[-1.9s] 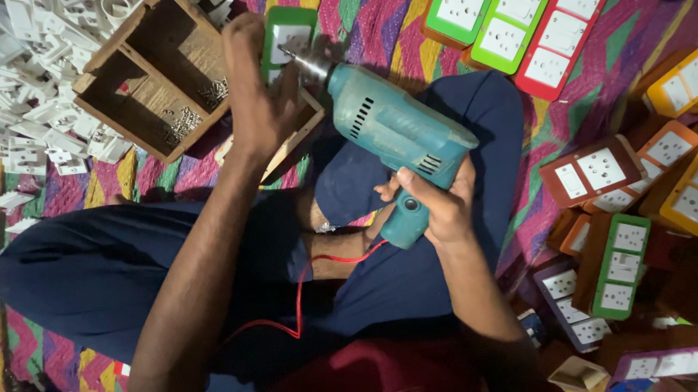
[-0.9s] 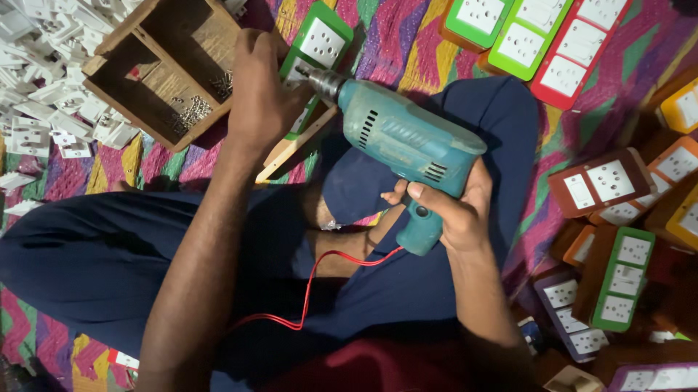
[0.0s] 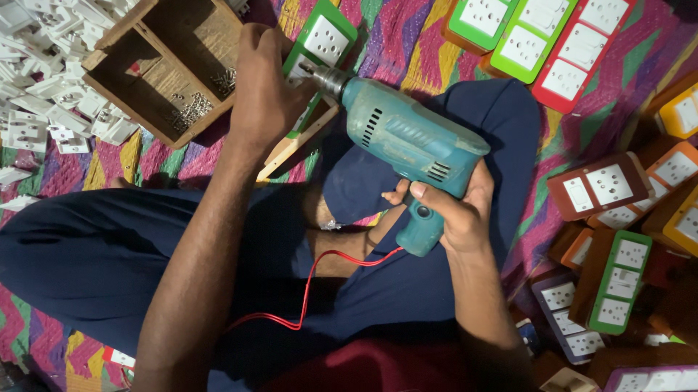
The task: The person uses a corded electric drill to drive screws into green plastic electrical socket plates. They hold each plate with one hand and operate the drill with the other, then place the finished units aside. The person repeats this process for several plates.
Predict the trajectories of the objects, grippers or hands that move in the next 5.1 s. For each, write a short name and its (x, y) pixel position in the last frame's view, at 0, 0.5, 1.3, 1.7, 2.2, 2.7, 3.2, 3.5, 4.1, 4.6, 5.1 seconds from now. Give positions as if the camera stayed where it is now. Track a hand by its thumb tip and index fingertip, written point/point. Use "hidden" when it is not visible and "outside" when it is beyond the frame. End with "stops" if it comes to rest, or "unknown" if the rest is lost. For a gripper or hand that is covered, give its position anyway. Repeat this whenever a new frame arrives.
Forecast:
teal corded electric drill: (410, 137) (411, 137) (413, 135) (409, 145) (406, 162) (407, 157) (405, 157) (403, 159) (409, 152) (411, 150) (412, 143)
left hand: (314, 81)/(289, 52) (313, 81)/(288, 52) (315, 81)/(289, 50) (309, 83)/(291, 45) (326, 86)/(305, 53) (326, 93)/(300, 55) (321, 90)/(299, 58) (325, 92)/(298, 59) (316, 91)/(297, 60) (315, 88)/(297, 56) (300, 81)/(279, 51)
right hand: (418, 184)/(426, 142) (417, 184)/(426, 142) (419, 184)/(428, 141) (411, 187)/(423, 149) (399, 208)/(430, 161) (404, 201)/(428, 160) (401, 202)/(424, 159) (397, 203)/(425, 157) (408, 199)/(425, 164) (406, 195)/(425, 161) (419, 187)/(429, 147)

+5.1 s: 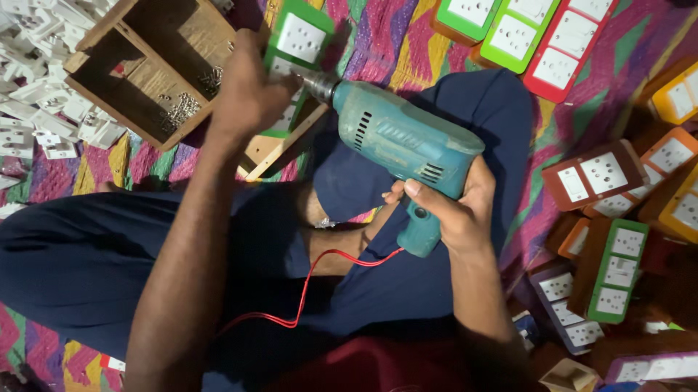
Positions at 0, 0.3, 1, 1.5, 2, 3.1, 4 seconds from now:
left hand: (290, 79)/(267, 48) (287, 73)/(264, 46) (291, 70)/(274, 44) (286, 62)/(270, 46) (292, 61)/(273, 47) (288, 72)/(264, 22) (287, 69)/(259, 19)

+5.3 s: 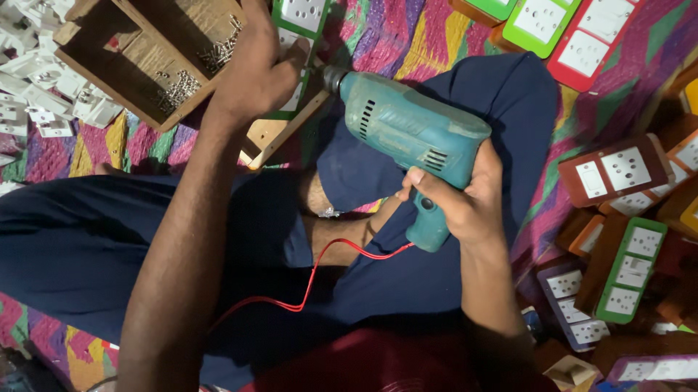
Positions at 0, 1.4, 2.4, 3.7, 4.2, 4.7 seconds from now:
left hand: (297, 46)/outside (293, 54)/outside (285, 63)/(286, 20) (291, 57)/(291, 16) (293, 61)/(290, 19) (286, 62)/(288, 28)
right hand: (413, 170)/(433, 129) (415, 170)/(428, 130) (433, 170)/(434, 118) stops

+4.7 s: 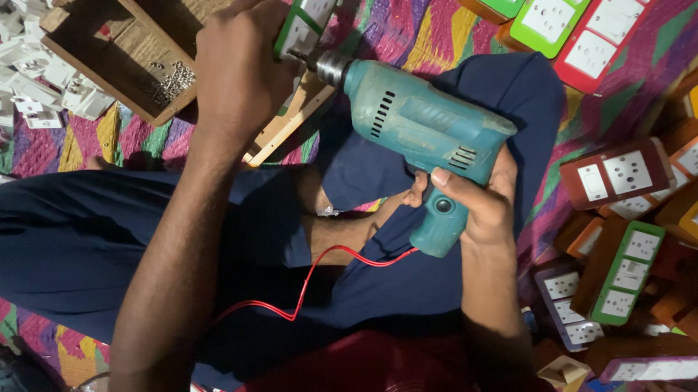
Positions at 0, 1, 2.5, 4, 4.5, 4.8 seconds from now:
teal corded electric drill: (428, 121) (428, 122) (430, 124) (469, 77) (448, 108) (433, 124)
green socket plate with white sockets: (298, 39) (302, 39) (300, 41) (306, 8) (305, 5) (299, 19)
left hand: (287, 56)/(289, 21) (296, 60)/(294, 4) (294, 67)/(292, 18) (325, 56)/(296, 43) (307, 36)/(290, 22) (292, 19)/(291, 22)
right hand: (438, 172)/(442, 123) (436, 169)/(438, 132) (440, 172)/(442, 128) (479, 128)/(462, 103) (462, 153)/(462, 122) (450, 170)/(444, 127)

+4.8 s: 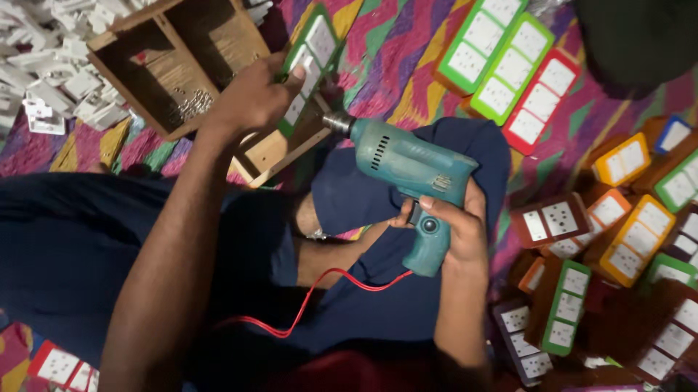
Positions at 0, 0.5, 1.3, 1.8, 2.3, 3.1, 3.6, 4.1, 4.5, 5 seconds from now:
teal corded electric drill: (412, 162) (406, 163) (404, 162) (406, 156) (409, 152) (404, 144) (405, 171) (389, 184) (421, 167) (415, 167)
green socket plate with white sockets: (306, 72) (311, 72) (311, 71) (314, 74) (322, 84) (365, 55) (357, 65) (337, 73) (334, 55) (336, 55)
left hand: (303, 70)/(298, 74) (308, 68)/(301, 80) (304, 65)/(303, 79) (308, 72)/(305, 77) (317, 86)/(315, 77) (364, 58)/(359, 49) (356, 79)/(346, 71) (330, 74)/(324, 71) (324, 114)/(315, 58) (334, 111)/(312, 73)
right hand: (426, 200)/(421, 167) (422, 201)/(415, 166) (419, 198)/(411, 165) (427, 187)/(412, 165) (437, 174)/(419, 162) (412, 164)/(411, 150) (413, 215)/(415, 211) (393, 215)/(401, 190) (435, 209)/(424, 182) (432, 209)/(416, 179)

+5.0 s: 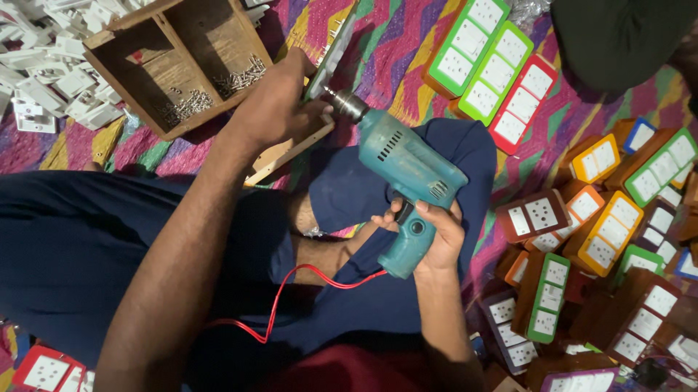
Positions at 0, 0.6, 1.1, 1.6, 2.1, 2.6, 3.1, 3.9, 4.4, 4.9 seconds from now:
teal corded electric drill: (408, 164) (407, 162) (406, 161) (402, 166) (403, 167) (454, 158) (426, 146) (403, 175) stops
green socket plate with white sockets: (332, 57) (334, 60) (333, 60) (332, 60) (335, 65) (290, 117) (283, 105) (351, 147) (354, 138) (339, 131)
left hand: (329, 111)/(308, 74) (325, 108)/(310, 76) (321, 106)/(311, 80) (314, 100)/(308, 74) (317, 101)/(308, 82) (279, 142)/(255, 90) (289, 100)/(267, 87) (347, 103)/(331, 138) (338, 79)/(327, 137) (324, 85)/(319, 72)
right hand: (425, 204)/(409, 176) (425, 201)/(409, 174) (419, 196)/(409, 171) (404, 195)/(414, 167) (407, 196)/(415, 169) (454, 196)/(442, 171) (420, 170)/(432, 147) (379, 129)/(414, 80) (356, 141)/(418, 82) (326, 153)/(404, 85)

